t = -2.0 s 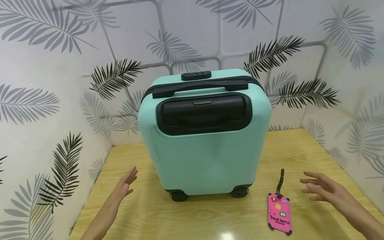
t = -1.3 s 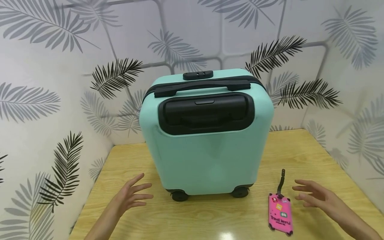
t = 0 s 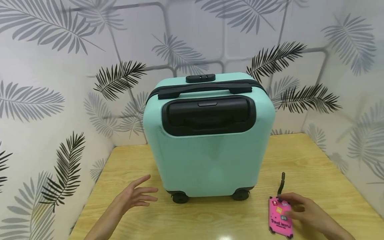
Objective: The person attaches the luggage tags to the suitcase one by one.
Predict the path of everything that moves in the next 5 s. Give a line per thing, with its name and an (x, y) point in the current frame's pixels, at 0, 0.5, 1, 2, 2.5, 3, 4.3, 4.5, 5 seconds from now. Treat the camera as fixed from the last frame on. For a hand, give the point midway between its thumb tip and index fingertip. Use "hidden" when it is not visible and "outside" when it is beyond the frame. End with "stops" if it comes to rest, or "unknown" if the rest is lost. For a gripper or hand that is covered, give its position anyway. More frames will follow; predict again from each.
pink luggage tag with black strap: (281, 217) (279, 219) (280, 222) (282, 219) (285, 219) (283, 215) (284, 213) (284, 212) (294, 197)
right hand: (274, 196) (270, 197) (273, 196) (276, 193) (276, 190) (276, 187) (279, 186) (280, 184) (288, 170)

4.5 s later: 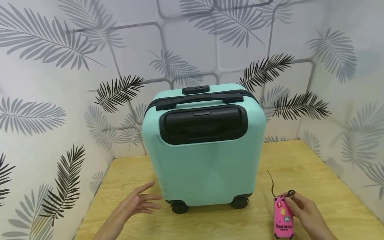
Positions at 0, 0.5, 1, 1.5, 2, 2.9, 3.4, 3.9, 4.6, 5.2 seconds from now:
pink luggage tag with black strap: (283, 217) (290, 201) (298, 196) (303, 191) (307, 180) (311, 168) (299, 162) (286, 156) (275, 146) (263, 140)
left hand: (153, 182) (147, 175) (149, 171) (146, 170) (146, 168) (151, 152) (157, 150) (161, 146) (173, 140) (186, 130)
right hand: (277, 189) (283, 174) (291, 170) (297, 163) (304, 153) (304, 139) (289, 134) (278, 128) (269, 121) (256, 116)

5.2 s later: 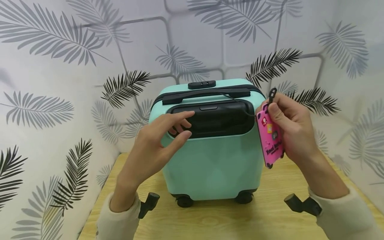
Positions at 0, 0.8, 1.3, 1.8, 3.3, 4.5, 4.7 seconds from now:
pink luggage tag with black strap: (271, 136) (257, 129) (250, 125) (244, 120) (233, 116) stops
left hand: (193, 125) (206, 109) (217, 107) (217, 107) (209, 104) (207, 93) (207, 95)
right hand: (264, 111) (249, 104) (240, 100) (234, 96) (223, 95) stops

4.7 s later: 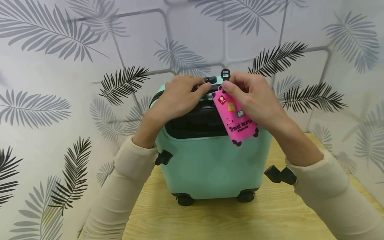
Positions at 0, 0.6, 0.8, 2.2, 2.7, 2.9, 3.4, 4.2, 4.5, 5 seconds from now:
pink luggage tag with black strap: (235, 116) (231, 118) (229, 119) (213, 124) (211, 124) (209, 122) (209, 114) stops
left hand: (207, 93) (204, 95) (207, 87) (206, 82) (205, 83) (205, 81) (205, 81) (201, 80) (202, 80) (202, 83)
right hand: (223, 93) (222, 95) (219, 95) (216, 100) (213, 94) (211, 92) (211, 91) stops

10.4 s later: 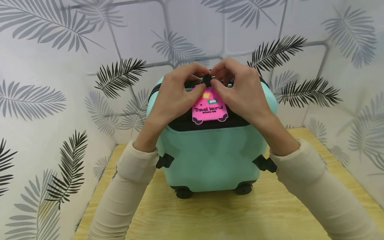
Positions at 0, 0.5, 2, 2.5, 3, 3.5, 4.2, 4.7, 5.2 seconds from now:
left hand: (208, 84) (210, 84) (208, 83) (210, 83) (210, 83) (210, 85) (209, 86) (205, 80) (192, 80)
right hand: (213, 82) (212, 81) (208, 75) (211, 76) (211, 74) (209, 75) (212, 68) (219, 61) (235, 56)

